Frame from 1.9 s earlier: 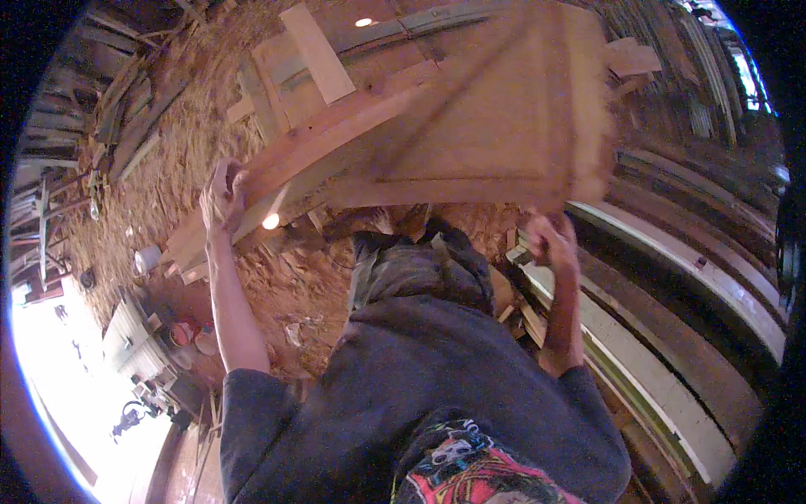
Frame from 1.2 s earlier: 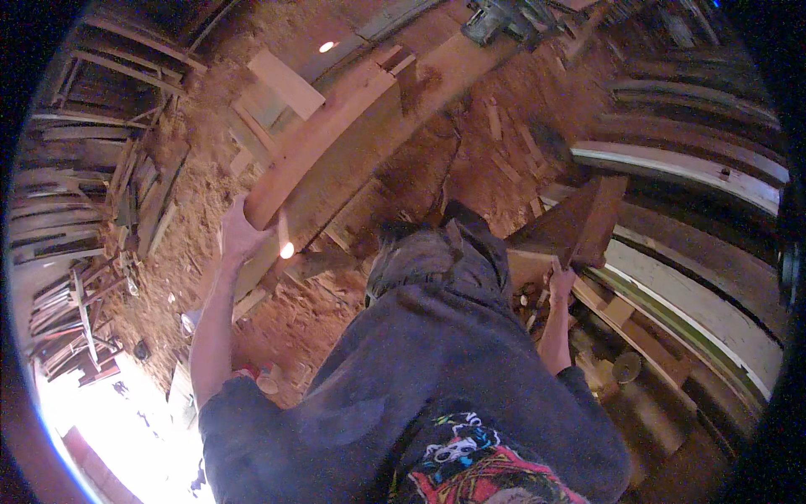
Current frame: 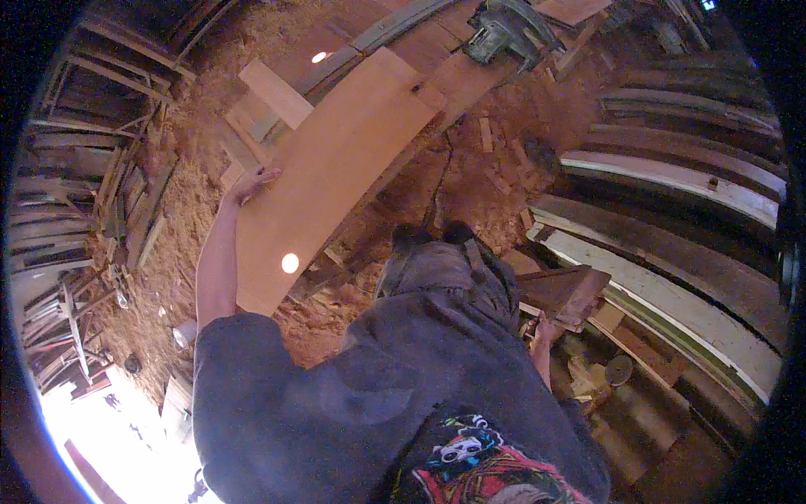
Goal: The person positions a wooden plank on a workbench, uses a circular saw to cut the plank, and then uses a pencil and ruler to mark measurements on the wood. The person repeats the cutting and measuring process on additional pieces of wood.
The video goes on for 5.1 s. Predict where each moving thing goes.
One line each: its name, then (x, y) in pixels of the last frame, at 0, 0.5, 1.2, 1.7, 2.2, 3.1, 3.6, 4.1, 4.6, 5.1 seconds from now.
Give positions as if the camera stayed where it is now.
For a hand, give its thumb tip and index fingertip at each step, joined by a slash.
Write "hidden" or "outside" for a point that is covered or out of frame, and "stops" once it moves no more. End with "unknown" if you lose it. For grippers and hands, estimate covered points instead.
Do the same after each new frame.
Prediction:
wide wooden plank with tenon ends: (321, 176) (318, 173) (344, 160) stops
brown wooden board with battens: (564, 295) (600, 237) (513, 268) (490, 264) (460, 249) hidden hidden hidden hidden hidden
left hand: (281, 173)/(277, 170) (272, 174)/(271, 171) (396, 269)/(396, 217) (491, 285)/(486, 249) (523, 273)/(513, 250) (554, 283)/(549, 269) (562, 277)/(557, 266) (641, 295)/(638, 284) (702, 295)/(708, 294) (638, 72)/(633, 61)
right hand: (545, 310)/(540, 318) (575, 269)/(573, 272) (483, 291)/(487, 298) (478, 276)/(479, 283) (451, 263)/(454, 269) (472, 313)/(478, 320) (467, 318)/(471, 325) (490, 296)/(492, 300) (518, 278)/(518, 281) (567, 234)/(567, 239)

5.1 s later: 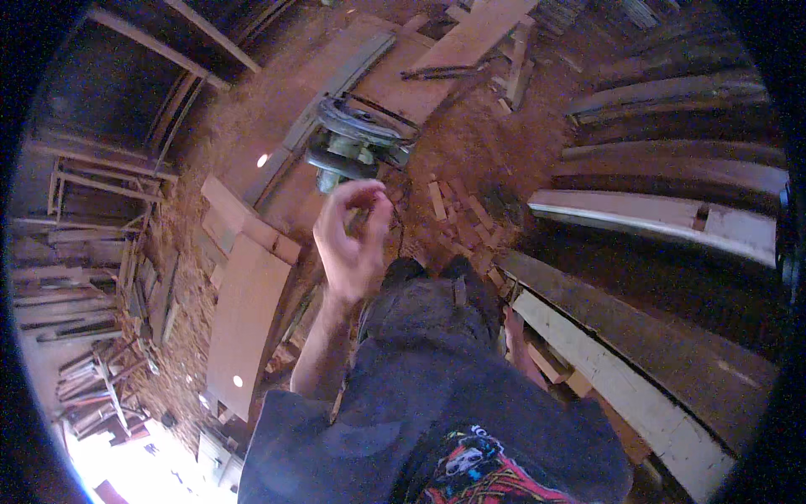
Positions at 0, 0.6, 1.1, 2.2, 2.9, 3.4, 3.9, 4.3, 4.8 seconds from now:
circular saw: (359, 139) (359, 139) (356, 130) (339, 160) (347, 139) (337, 131) stops
metal try square with dark handle: hidden (433, 85) (390, 90) (401, 96) stops
pincers with orange-banded handles: (441, 72) (441, 72) (441, 72) (431, 80) (437, 76) (440, 71) (431, 181) (419, 189) (419, 185)
left hand: (383, 202)/(376, 187) (315, 159)/(300, 162) (344, 118)/(327, 146) (332, 198)/(331, 197) (335, 174)/(333, 178) (316, 164)/(294, 155) (361, 172)/(360, 146) (362, 174)/(363, 150) (376, 169)/(382, 144)
right hand: (509, 309)/(515, 311) (454, 115)/(463, 100) (423, 111)/(420, 95) (447, 82)/(449, 64) (448, 77)/(440, 58) (457, 90)/(460, 87) (481, 202)/(461, 195) (461, 220)/(448, 205) (454, 221)/(442, 206)

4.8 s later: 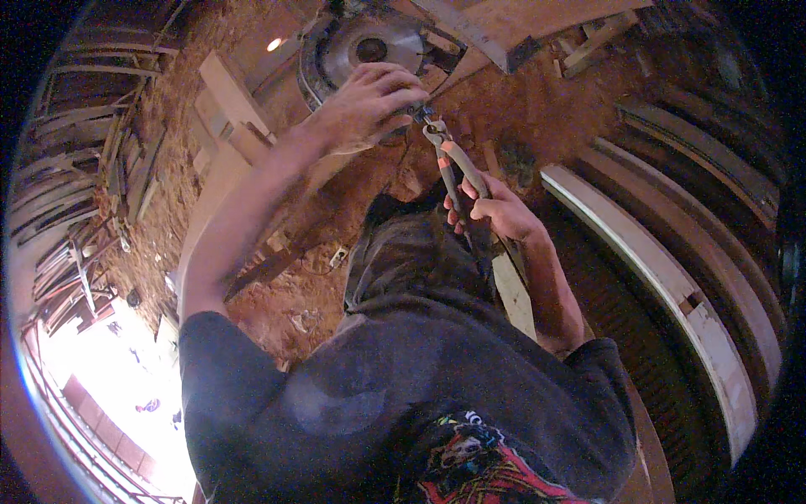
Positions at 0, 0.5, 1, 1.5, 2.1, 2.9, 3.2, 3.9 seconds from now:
circular saw: (371, 53) (374, 45) (373, 41) (369, 37) (362, 50) (359, 57) (357, 55) (357, 67)
pincers with orange-banded handles: (453, 166) (457, 158) (458, 158) (460, 154) (458, 155) (464, 155) (533, 85) (537, 6)
left hand: (407, 120)/(426, 94) (406, 129)/(424, 118) (404, 127)/(411, 114) (403, 130)/(412, 113) (411, 129)/(417, 118) (412, 128)/(409, 120) (417, 121)/(407, 109) (353, 106)/(321, 115)
right hand: (475, 216)/(469, 194) (475, 215)/(468, 193) (469, 213)/(460, 188) (472, 211)/(471, 193) (475, 210)/(473, 193) (494, 201)/(475, 184) (538, 131)/(534, 119) (501, 42)/(500, 20)

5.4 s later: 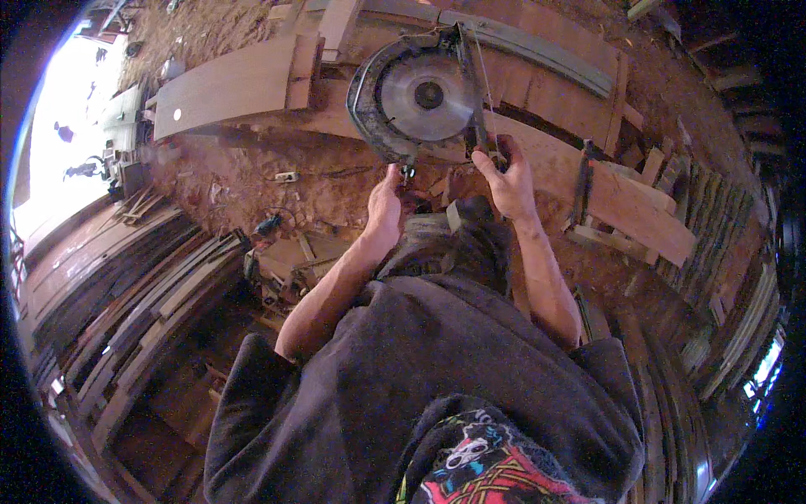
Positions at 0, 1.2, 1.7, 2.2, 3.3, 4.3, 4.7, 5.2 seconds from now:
metal try square with dark handle: (496, 154) (562, 92) (515, 94) (506, 83) stops
left hand: (389, 164)/(407, 169) (421, 122)/(421, 112) (429, 162)/(428, 150) (429, 164)/(420, 155) (434, 160)/(423, 149) stops
right hand: (476, 153)/(482, 149) (561, 139)/(572, 124) (537, 101)/(558, 90) (529, 94)/(555, 87) stops

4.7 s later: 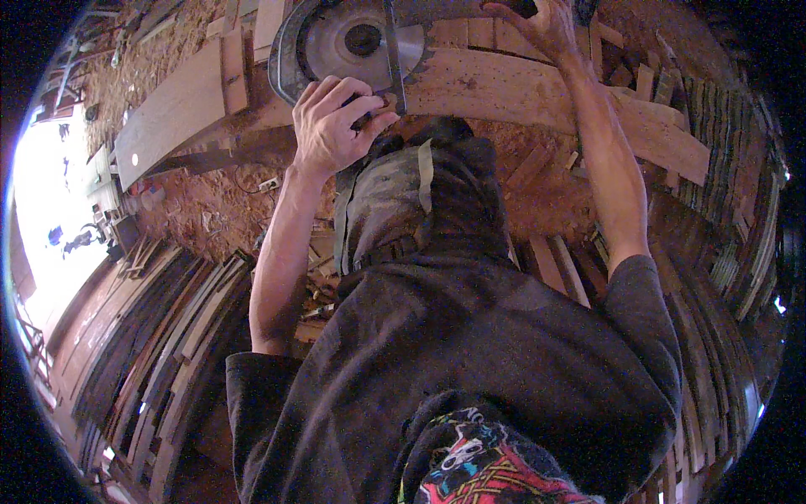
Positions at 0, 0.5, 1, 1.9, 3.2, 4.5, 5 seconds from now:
left hand: (393, 115)/(376, 106) (394, 115)/(373, 108) (397, 114)/(374, 107) (396, 111)/(373, 102) (404, 108)/(381, 97) stops
right hand: (488, 13)/outside (490, 11)/outside (491, 12)/(522, 0) (488, 12)/(523, 2) (499, 11)/(535, 1) (496, 10)/outside (502, 11)/(540, 2)

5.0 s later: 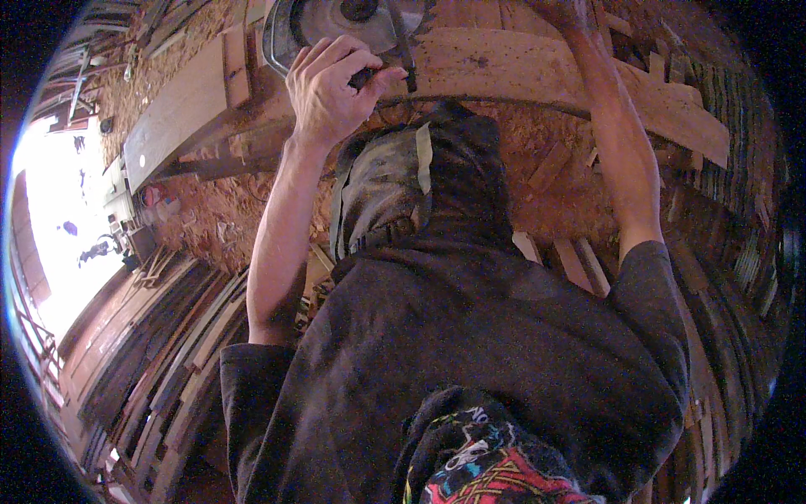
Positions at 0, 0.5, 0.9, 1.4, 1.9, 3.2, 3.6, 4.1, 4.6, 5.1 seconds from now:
circular saw: (351, 13) (344, 16) (348, 16) (356, 24) (359, 23) (361, 20) (358, 20) (358, 23) (369, 26) (369, 26)
metal try square with dark handle: hidden hidden (493, 10) (501, 40) (507, 51) stops
pincers with orange-banded handles: hidden hidden (593, 94) (596, 92) (598, 90) (372, 193) (371, 194) (381, 193) (388, 192) (388, 191)
left hand: (401, 76)/(374, 65) (390, 75)/(366, 67) (344, 108)/(367, 61) (352, 125)/(375, 87) (358, 125)/(380, 103) (361, 118)/(390, 115) (357, 121)/(386, 113) (363, 126)/(389, 123) (363, 114)/(409, 117) (381, 110)/(402, 119)
right hand: outside outside (499, 32)/(521, 30) (559, 67)/(570, 59) (592, 111)/(614, 104) (372, 253)/(373, 211) (369, 248)/(374, 236) (375, 248)/(382, 239) stops

